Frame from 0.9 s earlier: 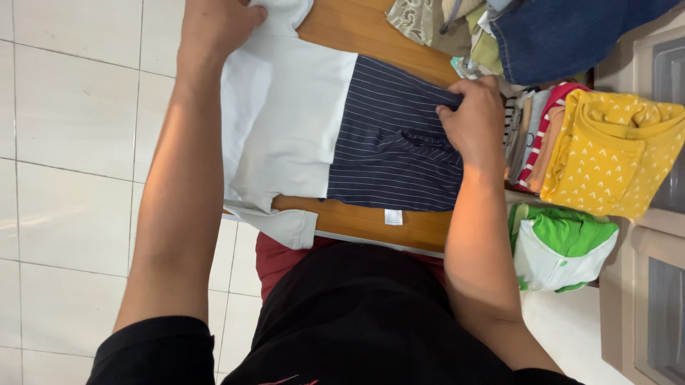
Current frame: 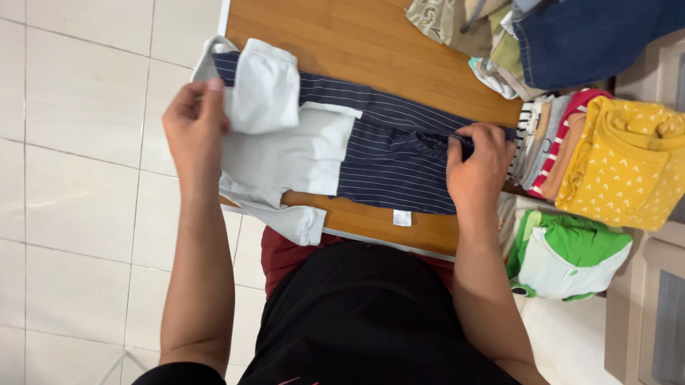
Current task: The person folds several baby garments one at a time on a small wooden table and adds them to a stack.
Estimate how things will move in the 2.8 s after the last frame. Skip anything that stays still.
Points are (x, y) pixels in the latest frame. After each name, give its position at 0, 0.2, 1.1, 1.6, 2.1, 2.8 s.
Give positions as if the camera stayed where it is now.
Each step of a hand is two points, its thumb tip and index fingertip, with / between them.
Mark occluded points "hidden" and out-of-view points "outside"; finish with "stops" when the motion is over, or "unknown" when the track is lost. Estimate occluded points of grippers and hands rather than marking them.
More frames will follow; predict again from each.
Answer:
left hand: (217, 79)/(225, 84) (259, 104)/(242, 98) (250, 45)/(241, 27) (255, 78)/(224, 73) (249, 69)/(229, 78) (230, 40)/(227, 81)
right hand: (453, 141)/(460, 134) (454, 142)/(458, 135) (467, 148)/(466, 138) (460, 156)/(457, 139) (459, 151)/(466, 144) (457, 143)/(458, 128)

